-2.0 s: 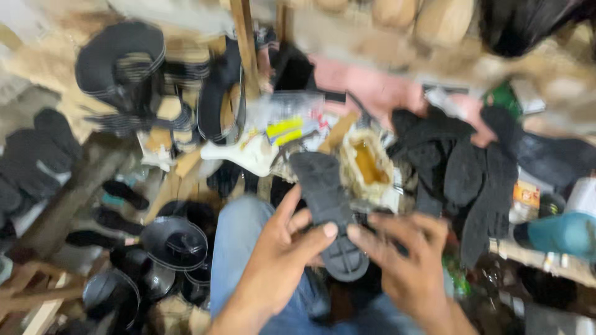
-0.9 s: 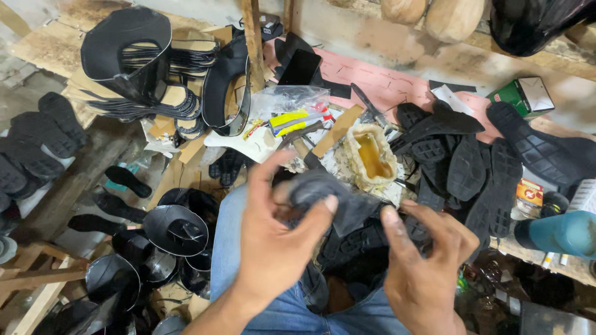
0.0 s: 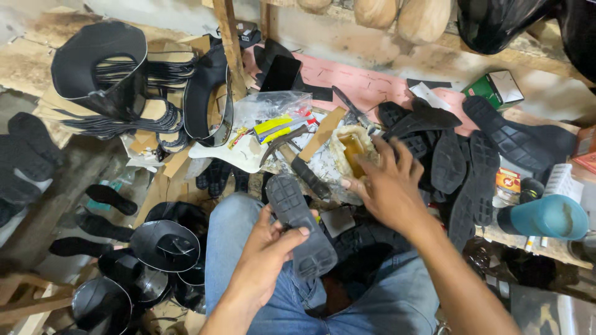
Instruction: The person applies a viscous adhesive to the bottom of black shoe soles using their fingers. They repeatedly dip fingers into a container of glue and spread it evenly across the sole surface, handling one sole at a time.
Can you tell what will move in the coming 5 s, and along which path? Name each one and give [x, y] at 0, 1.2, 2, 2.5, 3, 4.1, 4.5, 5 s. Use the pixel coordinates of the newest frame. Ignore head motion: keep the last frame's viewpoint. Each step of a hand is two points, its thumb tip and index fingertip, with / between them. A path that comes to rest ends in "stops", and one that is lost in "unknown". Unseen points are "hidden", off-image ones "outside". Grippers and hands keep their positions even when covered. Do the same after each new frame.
black rubber shoe sole: [301, 226] [336, 256] [302, 231] [295, 213] [303, 224] [352, 229] [353, 236] [341, 235]
left hand: [304, 233]/[295, 203] [342, 260]/[339, 208] [299, 241]/[304, 209] [295, 223]/[306, 193] [300, 236]/[290, 202] [351, 252]/[359, 207] [354, 255]/[362, 210] [340, 246]/[339, 200]
right hand: [346, 186]/[358, 157] [389, 228]/[348, 210] [350, 289]/[345, 248] [369, 282]/[362, 243] [381, 214]/[408, 166] [400, 199]/[388, 185] [394, 222]/[378, 221] [389, 226]/[359, 208]

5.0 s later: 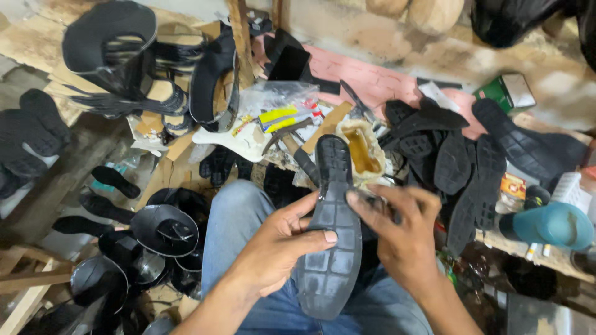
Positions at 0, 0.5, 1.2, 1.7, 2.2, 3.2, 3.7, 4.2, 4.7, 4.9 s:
black rubber shoe sole: [332, 228] [295, 191] [313, 191] [291, 176] [293, 131] [328, 209] [298, 217] [308, 217] [316, 234] [315, 233]
left hand: [330, 239]/[333, 192] [303, 211]/[294, 169] [322, 222]/[312, 170] [312, 195]/[286, 160] [283, 187]/[269, 136] [327, 192]/[331, 172] [296, 212]/[293, 183] [305, 205]/[306, 170] [314, 232]/[320, 176] [313, 236]/[321, 181]
right hand: [384, 222]/[353, 201] [361, 190]/[365, 165] [369, 203]/[343, 190] [360, 233]/[342, 220] [357, 190]/[363, 163] [349, 229]/[374, 177] [345, 161]/[356, 141] [349, 223]/[324, 214] [374, 202]/[339, 189] [371, 192]/[334, 181]

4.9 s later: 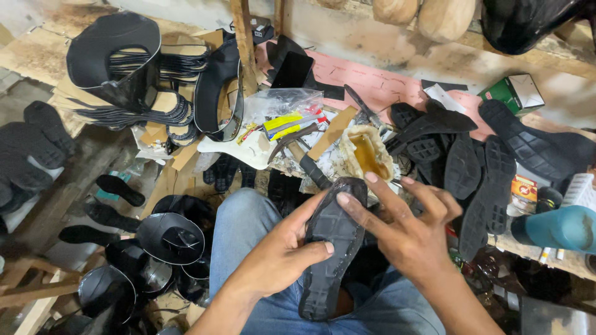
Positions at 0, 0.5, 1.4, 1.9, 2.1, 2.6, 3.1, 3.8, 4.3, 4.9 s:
black rubber shoe sole: [332, 248] [331, 247] [307, 213] [308, 214] [307, 219] [318, 228] [310, 240] [307, 220] [298, 193] [295, 195]
left hand: [330, 251]/[335, 193] [330, 248]/[331, 190] [266, 180]/[312, 169] [264, 177]/[312, 158] [266, 178]/[311, 162] [282, 186]/[324, 170] [277, 189]/[321, 176] [263, 174]/[307, 161] [252, 179]/[293, 156] [248, 179]/[293, 161]
right hand: [387, 203]/[350, 194] [389, 216]/[352, 193] [343, 265]/[373, 189] [359, 196]/[369, 164] [351, 171]/[366, 141] [370, 229]/[335, 205] [362, 248]/[305, 240] [302, 323]/[302, 248] [319, 275]/[318, 223] [345, 246]/[290, 242]

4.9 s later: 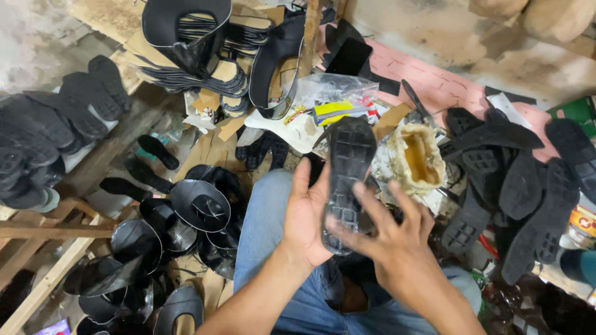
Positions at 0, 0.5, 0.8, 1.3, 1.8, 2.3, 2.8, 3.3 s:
black rubber shoe sole: [347, 184] [233, 146] [181, 198] [244, 178] hidden hidden hidden hidden
black rubber shoe sole: [543, 220] [543, 220] [543, 220] [543, 220] [543, 220] outside [417, 234] [372, 191]
left hand: [303, 160]/[352, 149] [180, 159]/[226, 132] [149, 190]/[171, 181] [235, 158]/[244, 166] [216, 165]/[216, 161] [339, 194]/[335, 168] [415, 231]/[426, 215] [368, 195]/[381, 179]
right hand: [386, 244]/[333, 229] [405, 232]/[398, 201] [411, 237]/[415, 204] [397, 250]/[406, 214] [501, 235]/[574, 204] outside [519, 298]/[563, 249] [396, 279]/[417, 224]

